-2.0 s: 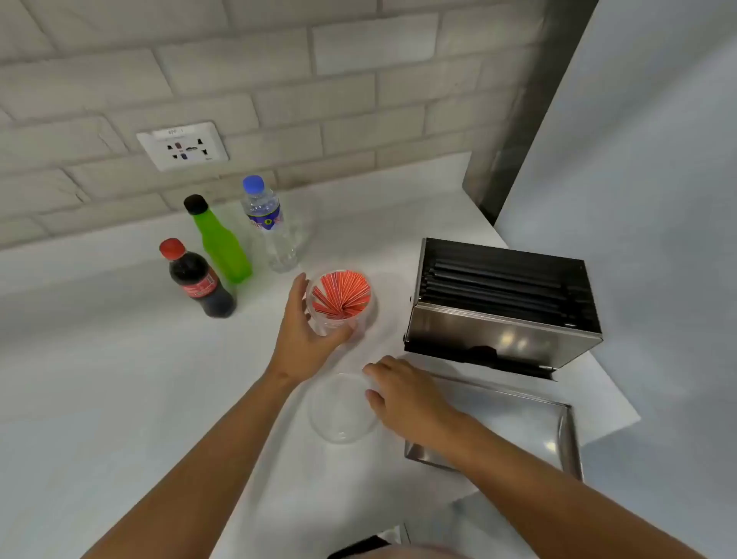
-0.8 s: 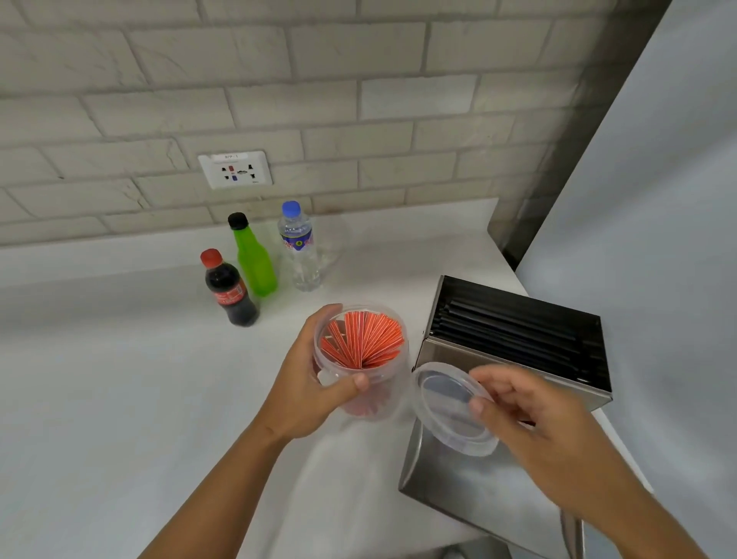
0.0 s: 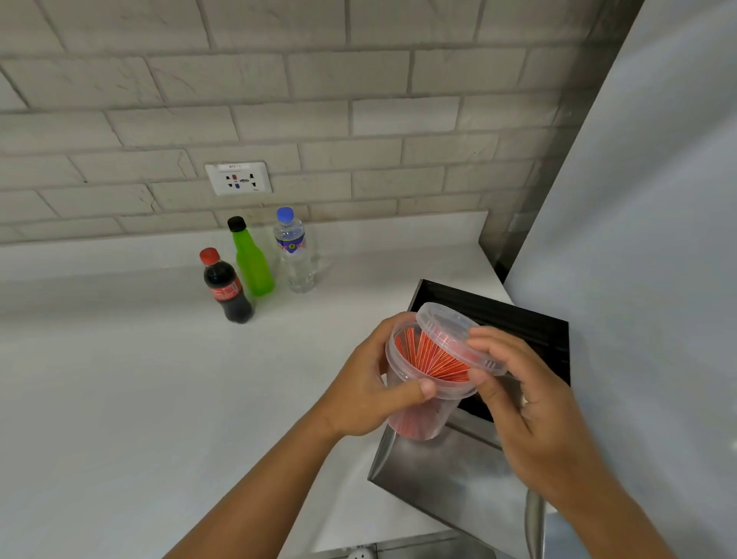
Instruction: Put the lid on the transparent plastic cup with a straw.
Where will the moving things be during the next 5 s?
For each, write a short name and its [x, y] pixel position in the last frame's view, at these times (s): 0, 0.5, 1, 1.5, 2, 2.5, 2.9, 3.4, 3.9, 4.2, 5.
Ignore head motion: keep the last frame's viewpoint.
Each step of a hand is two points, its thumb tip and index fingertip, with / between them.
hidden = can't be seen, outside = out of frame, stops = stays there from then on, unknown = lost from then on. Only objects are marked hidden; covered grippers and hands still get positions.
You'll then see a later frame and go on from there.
clear plastic cup with red straws: [427, 380] [450, 379] [463, 384] [471, 387] [467, 386] [468, 385] [471, 385] [476, 351] [465, 395] [474, 382] [482, 370]
clear round plastic lid: [459, 339] [466, 341] [472, 344] [478, 336] [476, 337] [480, 333] [480, 336] [496, 320] [492, 381] [507, 368] [523, 353]
left hand: [440, 371]/[425, 311] [451, 348]/[441, 305] [458, 343]/[453, 297] [456, 331]/[451, 297] [451, 326]/[452, 306] [445, 319]/[448, 299] [452, 320]/[451, 304] [445, 329]/[448, 337] [442, 346]/[454, 364] [444, 345]/[452, 353] [440, 336]/[453, 340]
right hand: [478, 369]/[465, 341] [474, 388]/[471, 340] [480, 383]/[475, 341] [494, 367]/[484, 328] [497, 364]/[481, 331] [512, 356]/[493, 329] [502, 369]/[492, 335] [501, 365]/[508, 333] [467, 399]/[472, 323] [482, 378]/[486, 314] [497, 354]/[497, 297]

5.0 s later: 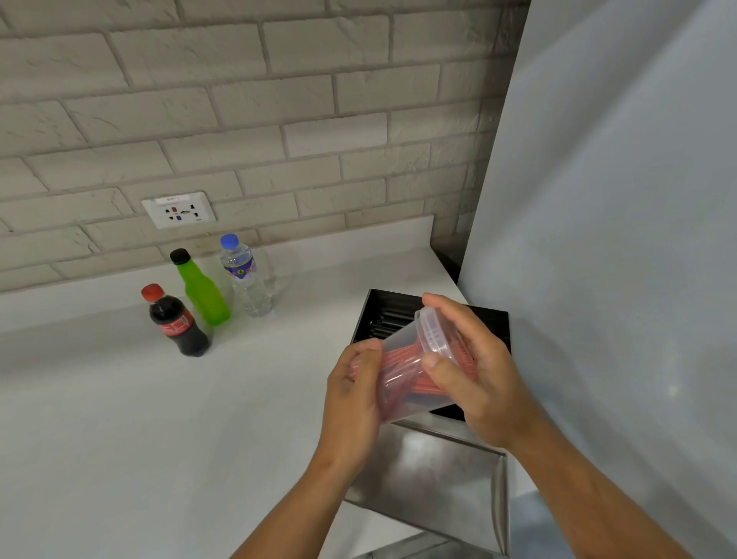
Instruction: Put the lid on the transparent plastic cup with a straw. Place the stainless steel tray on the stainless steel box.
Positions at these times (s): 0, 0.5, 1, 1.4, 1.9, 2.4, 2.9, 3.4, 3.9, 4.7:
clear plastic cup with red straws: [408, 371] [410, 365] [422, 375] [424, 384] [417, 392] [368, 389] [296, 391] [280, 388] [269, 384] [269, 384]
clear round plastic lid: [446, 349] [444, 343] [435, 334] [429, 350] [414, 356] [369, 370] [287, 377] [273, 374] [265, 375] [265, 375]
left hand: [375, 343]/[393, 345] [371, 333]/[396, 344] [389, 332]/[398, 309] [449, 356]/[415, 310] [404, 345]/[394, 319] [326, 351]/[359, 332] [251, 367]/[271, 350] [244, 363]/[255, 347] [305, 372]/[313, 359] [367, 443]/[370, 431]
right hand: [425, 353]/[423, 299] [435, 334]/[437, 282] [445, 345]/[446, 302] [477, 332]/[449, 314] [458, 351]/[436, 325] [398, 344]/[375, 339] [312, 371]/[306, 355] [293, 374]/[281, 373] [407, 408]/[403, 393] [500, 486]/[498, 487]

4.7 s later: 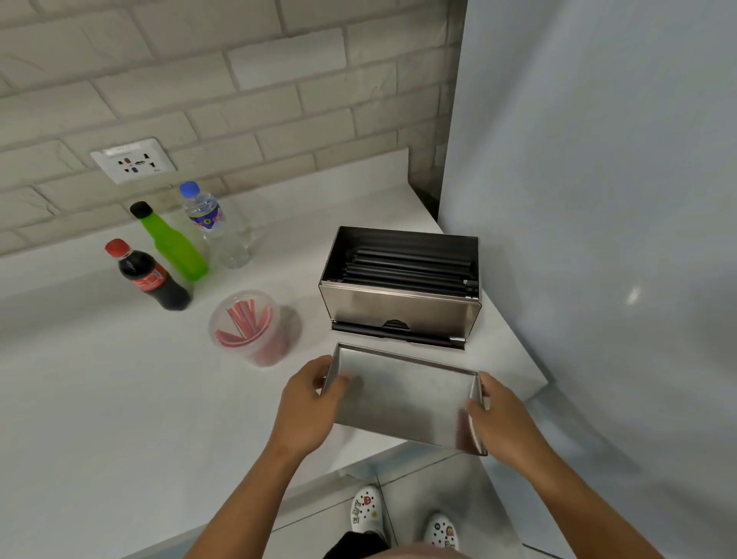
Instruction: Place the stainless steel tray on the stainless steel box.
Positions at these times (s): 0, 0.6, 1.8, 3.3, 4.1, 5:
stainless steel tray: [405, 398] [391, 351] [404, 255] [407, 261] stops
left hand: [342, 371]/[345, 360] [339, 349]/[307, 301] [358, 225]/[334, 229] [367, 244]/[350, 248] [370, 305]/[378, 257] [381, 300]/[399, 273]
right hand: [471, 399]/[469, 400] [464, 373]/[447, 365] [460, 241]/[468, 265] [452, 262]/[462, 247] [438, 304]/[440, 260] [454, 305]/[454, 272]

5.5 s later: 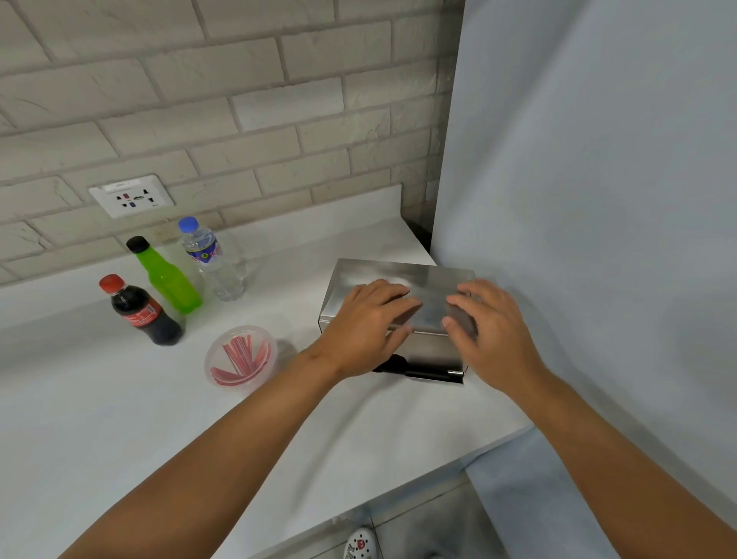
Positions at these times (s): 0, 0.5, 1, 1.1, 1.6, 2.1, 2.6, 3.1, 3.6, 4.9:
stainless steel tray: [400, 296] [403, 296] [403, 294] [403, 294] [402, 295] [404, 311] [405, 334] [394, 311] [375, 259] [355, 195]
stainless steel straw dispenser box: [400, 332] [400, 332] [400, 332] [400, 332] [400, 330] [406, 344] [409, 366] [399, 341] [381, 289] [362, 224]
left hand: [406, 326]/[413, 302] [405, 305]/[411, 284] [335, 295]/[339, 272] [332, 295]/[327, 273] [334, 296]/[327, 277] [339, 326]/[326, 306] [374, 380]/[341, 334] [365, 351]/[340, 308] [352, 292]/[328, 257] [336, 221]/[316, 196]
right hand: [451, 322]/[454, 306] [440, 294]/[450, 280] [365, 284]/[361, 273] [362, 282]/[357, 265] [396, 301]/[403, 275] [439, 327]/[465, 287] [441, 373]/[460, 302] [432, 344]/[450, 281] [409, 288]/[424, 234] [382, 221]/[394, 179]

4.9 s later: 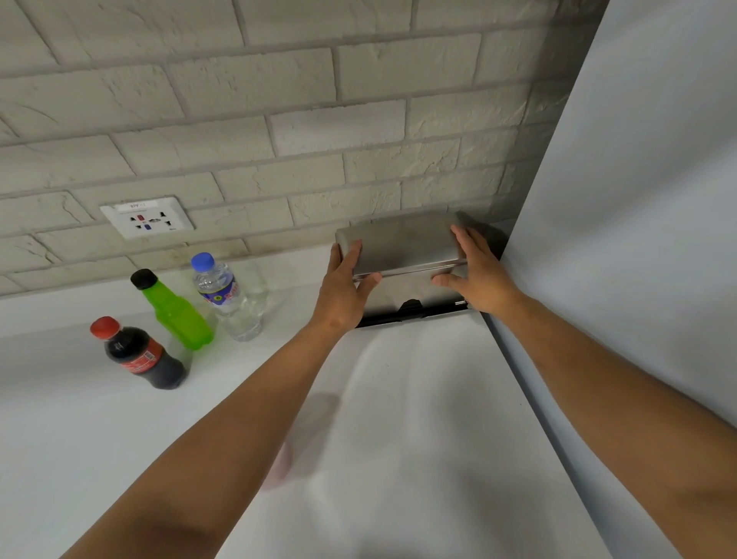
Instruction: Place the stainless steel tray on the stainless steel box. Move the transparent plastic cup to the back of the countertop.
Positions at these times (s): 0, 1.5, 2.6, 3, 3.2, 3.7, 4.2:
clear plastic cup with red straws: [276, 464] [276, 464] [264, 420] [274, 384] [283, 355] [298, 306] [303, 292]
clear round plastic lid: [237, 450] [237, 450] [259, 411] [271, 373] [279, 343] [294, 290] [301, 276]
left hand: [376, 273]/[357, 239] [240, 484]/[237, 436] [241, 447]/[238, 384] [255, 399]/[256, 355] [264, 370]/[264, 330] [277, 311]/[270, 280] [284, 295]/[275, 268]
right hand: [432, 277]/[453, 226] [360, 538]/[357, 471] [263, 455]/[281, 410] [276, 407]/[289, 372] [278, 374]/[289, 350] [295, 315]/[307, 301] [299, 298]/[313, 290]

